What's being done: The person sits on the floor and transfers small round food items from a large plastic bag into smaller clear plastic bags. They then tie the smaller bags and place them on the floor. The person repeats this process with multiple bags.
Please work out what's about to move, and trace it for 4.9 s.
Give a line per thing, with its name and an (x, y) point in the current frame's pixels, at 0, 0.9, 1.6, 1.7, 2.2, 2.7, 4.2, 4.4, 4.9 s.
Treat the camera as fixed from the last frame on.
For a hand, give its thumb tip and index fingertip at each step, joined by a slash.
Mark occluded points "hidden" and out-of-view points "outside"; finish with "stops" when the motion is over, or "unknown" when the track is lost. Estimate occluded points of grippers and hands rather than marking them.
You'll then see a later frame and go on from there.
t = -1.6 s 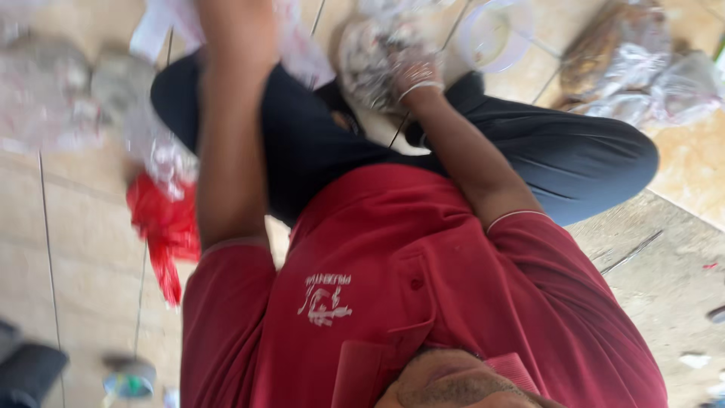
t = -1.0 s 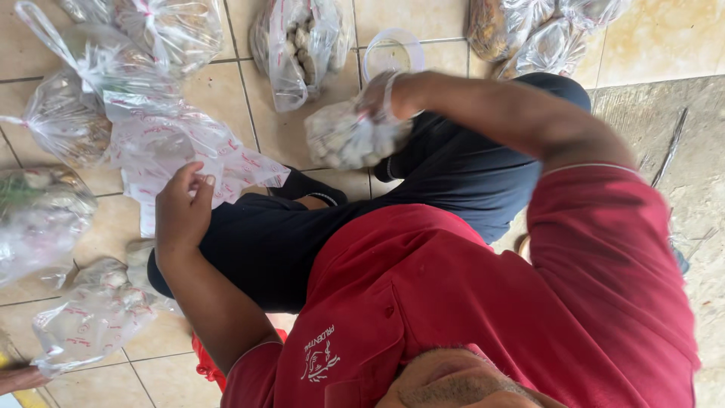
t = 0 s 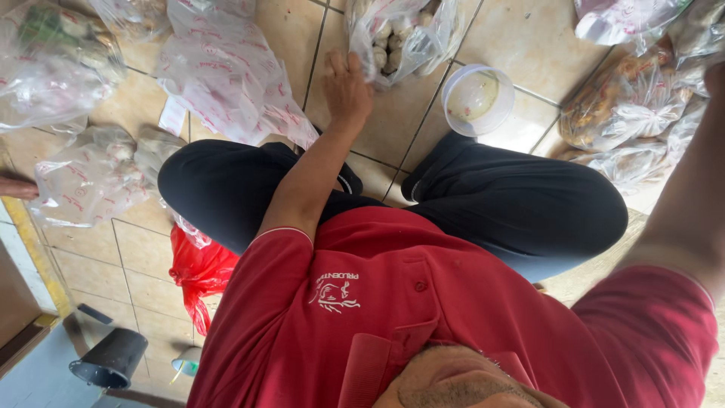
large clear bag of meatballs: (402, 36) (390, 55) (389, 27) (389, 27) (389, 27) (389, 27) (355, 68) (364, 70) (369, 71)
small clear bag with red print: (221, 74) (221, 74) (221, 74) (221, 74) (255, 98) (290, 123) (351, 105) (352, 114) (379, 122)
left hand: (373, 81)/(354, 52) (338, 51)/(336, 43) (198, 134)/(191, 127) (223, 103)/(211, 99) unknown
right hand: (674, 36)/(681, 50) (491, 119)/(502, 90) (693, 53)/(697, 35) (666, 69)/(671, 52) (530, 98)/(535, 73) (292, 121)/(277, 102) (388, 80)/(389, 72) (416, 88)/(420, 78) (383, 162)/(374, 138)

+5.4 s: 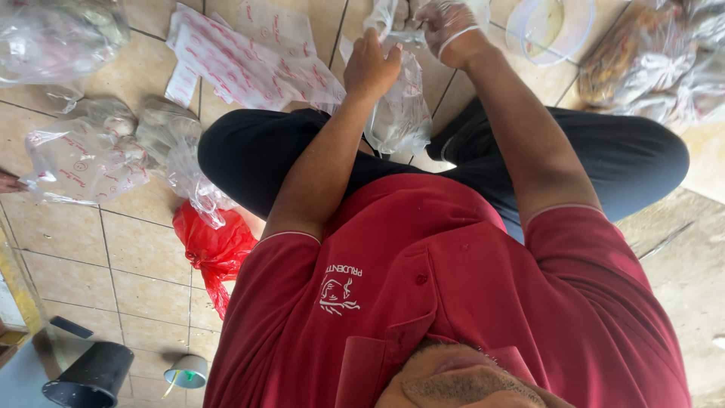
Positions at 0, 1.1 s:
large clear bag of meatballs: (410, 16) (432, 8)
small clear bag with red print: (397, 102) (429, 73)
left hand: (398, 45)/(377, 33) (393, 9)/(398, 28)
right hand: (421, 24)/(417, 18) (410, 91)/(408, 93)

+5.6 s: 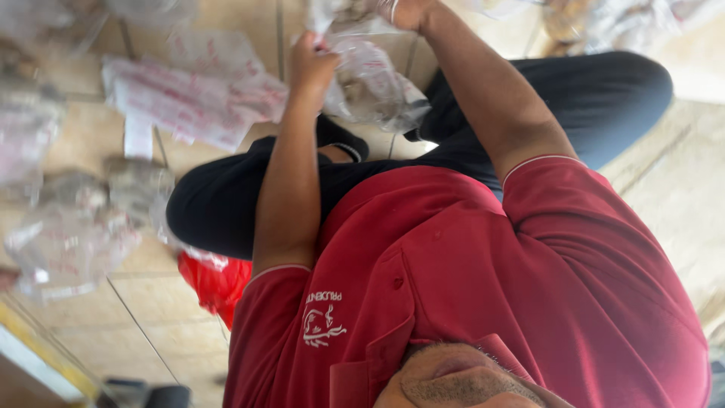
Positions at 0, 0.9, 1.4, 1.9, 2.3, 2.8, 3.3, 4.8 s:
large clear bag of meatballs: (351, 14) (384, 14) (374, 6) outside (363, 11) (360, 12) (351, 4) (373, 14)
small clear bag with red print: (374, 86) (361, 92) (368, 78) (340, 82) (338, 99) (376, 76) (374, 88) (372, 84)
left hand: (340, 51)/(327, 43) (323, 48)/(311, 36) (328, 33)/(324, 8) (335, 40)/outside (331, 47)/outside (325, 57)/outside (327, 63)/outside (340, 55)/outside

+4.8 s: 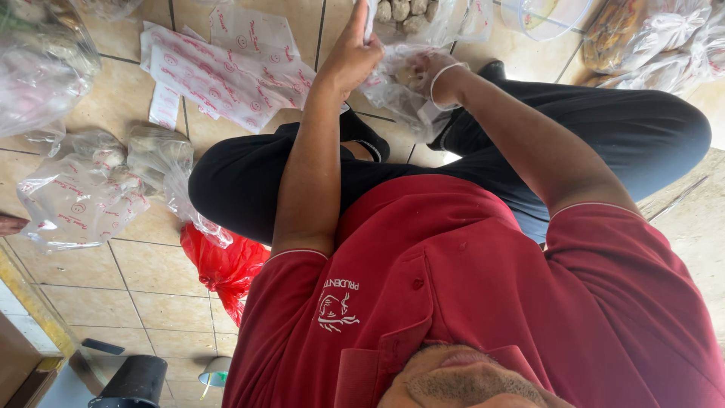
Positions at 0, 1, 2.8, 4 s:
large clear bag of meatballs: (421, 17) (405, 14) (412, 17) (429, 2)
left hand: (382, 53)/outside (378, 55)/(375, 4) (382, 71)/outside (383, 67)/outside
right hand: (403, 86)/(400, 78) (416, 56)/(413, 46) unknown

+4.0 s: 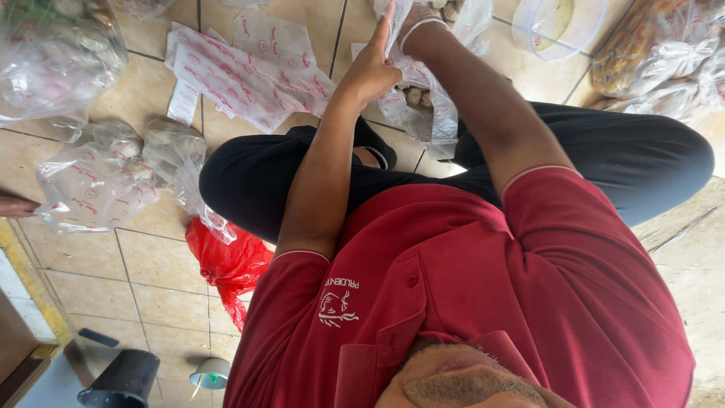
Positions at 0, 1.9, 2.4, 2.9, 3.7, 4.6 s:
large clear bag of meatballs: (442, 17) (441, 18) (432, 25) (432, 40) (430, 23) (430, 25)
small clear bag with red print: (419, 100) (441, 92) (439, 94) (429, 98) (430, 89) (433, 87)
left hand: (395, 76)/outside (408, 74)/outside (401, 56)/outside (400, 78)/(400, 13) (395, 84)/(403, 1) (400, 84)/(409, 2)

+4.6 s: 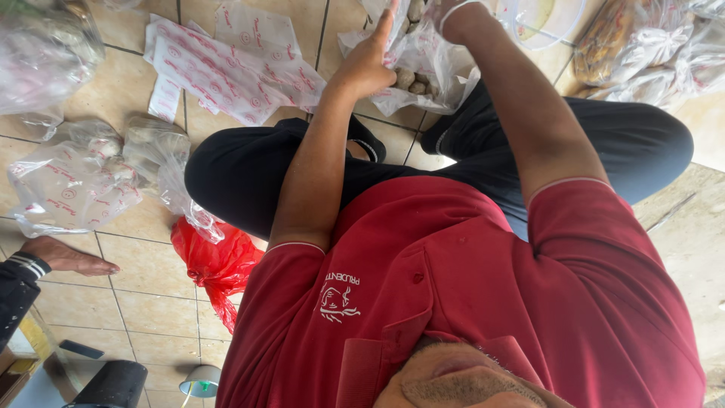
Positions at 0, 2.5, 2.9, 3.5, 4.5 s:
left hand: (387, 74)/outside (376, 62)/(378, 17) (383, 66)/outside (369, 70)/outside (378, 78)/outside
right hand: (419, 11)/(424, 8) (396, 90)/(391, 59) unknown

